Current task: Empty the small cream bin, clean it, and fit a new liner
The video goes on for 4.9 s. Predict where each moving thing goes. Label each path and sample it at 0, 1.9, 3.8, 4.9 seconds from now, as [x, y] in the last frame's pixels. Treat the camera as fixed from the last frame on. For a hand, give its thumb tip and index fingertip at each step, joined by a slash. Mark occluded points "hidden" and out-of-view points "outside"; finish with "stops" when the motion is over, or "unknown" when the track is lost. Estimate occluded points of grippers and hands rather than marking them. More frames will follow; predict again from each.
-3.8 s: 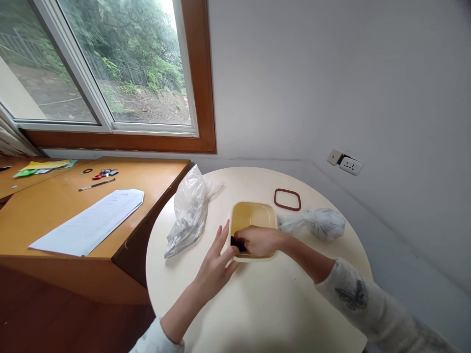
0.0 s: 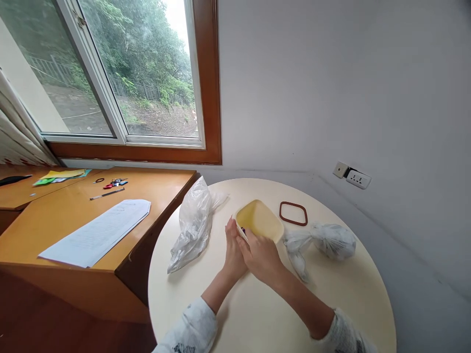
small cream bin: [258, 224] [257, 225] [252, 228] [248, 224]
purple cloth: [244, 231] [246, 240] [273, 208] [250, 251]
left hand: [257, 247]/[233, 222] [252, 241]/[232, 216] [254, 249]/[230, 215] [249, 249]/[228, 212]
right hand: [240, 236]/[242, 240] [243, 242]/[243, 248] [273, 215]/[270, 209] [260, 240]/[255, 255]

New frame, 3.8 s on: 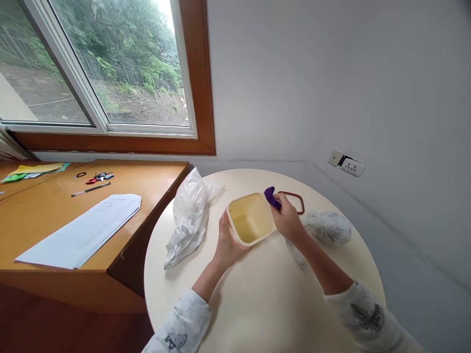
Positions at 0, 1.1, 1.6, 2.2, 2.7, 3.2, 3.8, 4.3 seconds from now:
small cream bin: [251, 220] [247, 216] [246, 221] [237, 222] [241, 226] [239, 225] [236, 224] [233, 221]
purple cloth: [272, 199] [251, 245] [290, 216] [277, 214] [287, 241] [290, 206] [235, 226] [239, 221]
left hand: [254, 241]/[227, 208] [249, 242]/[226, 204] [246, 238]/[223, 203] [234, 226]/[225, 208] [224, 220]/[235, 218] [220, 219]/[232, 217] [221, 218]/[236, 214] [222, 217]/[233, 212]
right hand: [272, 206]/[269, 200] [262, 233]/[257, 249] [295, 208]/[292, 208] [281, 203]/[273, 201] [287, 229]/[286, 232] [298, 204]/[294, 197] [245, 219]/[231, 211] [240, 236]/[240, 209]

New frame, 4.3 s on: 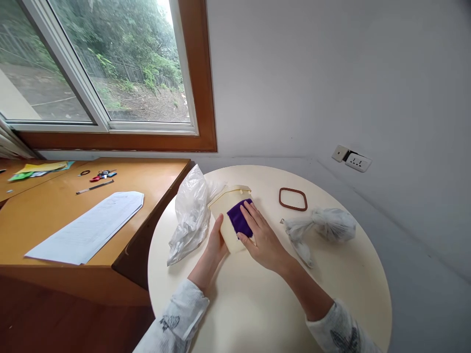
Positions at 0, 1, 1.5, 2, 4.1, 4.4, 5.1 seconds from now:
small cream bin: [235, 218] [246, 212] [247, 204] [248, 197] [251, 193] stops
purple cloth: [241, 219] [281, 206] [281, 204] [297, 211] [223, 231] [229, 231] [250, 236]
brown bin rim ring: [293, 199] [293, 199] [297, 199] [301, 189] hidden [230, 257] [244, 256]
left hand: [223, 214]/[235, 209] [252, 229]/[222, 202] unknown
right hand: [241, 234]/[241, 206] [285, 208]/[284, 204] [283, 205]/[284, 204] [296, 204]/[292, 203] [229, 237]/[221, 216] [235, 230]/[226, 218] [253, 232]/[250, 234]

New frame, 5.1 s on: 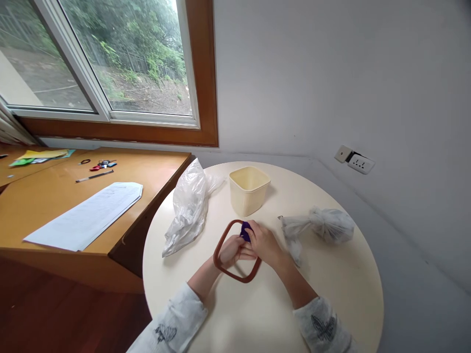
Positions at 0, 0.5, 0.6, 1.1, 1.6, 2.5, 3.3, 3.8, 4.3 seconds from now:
purple cloth: [246, 232] [249, 240] [249, 239] [258, 228] [258, 235] [256, 236] [252, 237] [263, 248] [260, 259]
brown bin rim ring: [238, 251] [247, 262] [246, 262] [246, 241] [244, 252] [242, 248] [235, 235] [225, 223] [235, 229]
left hand: [250, 239]/[251, 245] [237, 223]/[240, 239] [239, 224]/[237, 237] [227, 218]/[224, 231] [236, 223]/[237, 232] [232, 222]/[226, 232] [217, 213]/[213, 229] [205, 211]/[204, 224] [214, 214]/[213, 228]
right hand: [249, 228]/[246, 230] [250, 239]/[250, 241] [250, 237]/[247, 239] [258, 223]/[254, 221] [259, 228]/[253, 229] [255, 232]/[249, 236] [254, 235]/[253, 222] [263, 231]/[263, 240] [250, 240]/[251, 250]

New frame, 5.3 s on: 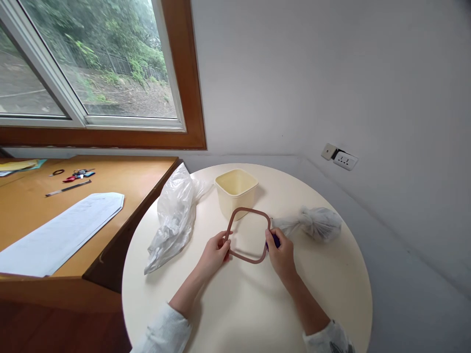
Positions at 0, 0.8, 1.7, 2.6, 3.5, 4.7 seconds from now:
purple cloth: [274, 239] [308, 220] [290, 191] [289, 257] hidden [301, 210]
brown bin rim ring: [248, 235] [249, 237] [248, 238] [264, 256] hidden [311, 246]
knotted white trash bag: [313, 225] [301, 220] [279, 192] stops
left hand: [232, 239]/[235, 234] [235, 241]/[236, 232] [237, 235]/[235, 231] [246, 258]/[250, 252] [238, 264]/[248, 262] [241, 257]/[247, 259]
right hand: [267, 232]/[269, 242] [303, 219]/[313, 204] [287, 190]/[299, 181] [283, 253]/[280, 241] unknown

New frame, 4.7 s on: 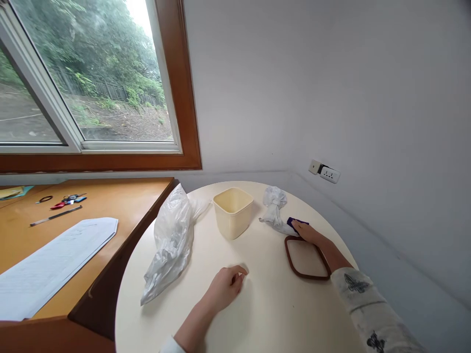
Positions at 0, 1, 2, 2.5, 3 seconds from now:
loose white plastic liner bag: [171, 239] [176, 240] [213, 284] [233, 286] [238, 291]
left hand: [243, 277]/[249, 279] [190, 258]/[188, 245] [212, 276]/[221, 285] [226, 263]/[223, 248] [233, 267]/[232, 251]
right hand: [292, 220]/[291, 222] [243, 266]/[235, 258] [242, 283]/[225, 262] [227, 304]/[220, 292] [250, 252]/[239, 248]

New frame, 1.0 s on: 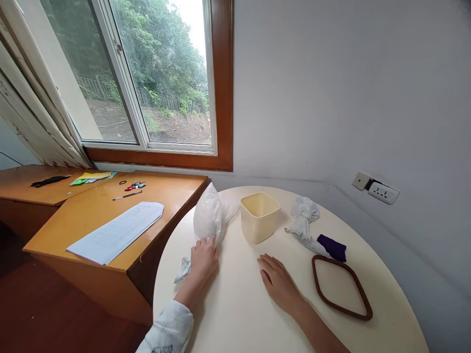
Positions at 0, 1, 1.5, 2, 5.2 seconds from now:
loose white plastic liner bag: [205, 230] [232, 279] [251, 286] [255, 292] [271, 322]
left hand: [215, 249]/[214, 238] [233, 270]/[240, 281] [246, 262]/[245, 247] [253, 267]/[253, 253] [239, 245]/[236, 248]
right hand: [263, 271]/[256, 261] [260, 287]/[246, 261] [244, 302]/[238, 288] [271, 257]/[261, 251] [245, 269]/[249, 274]

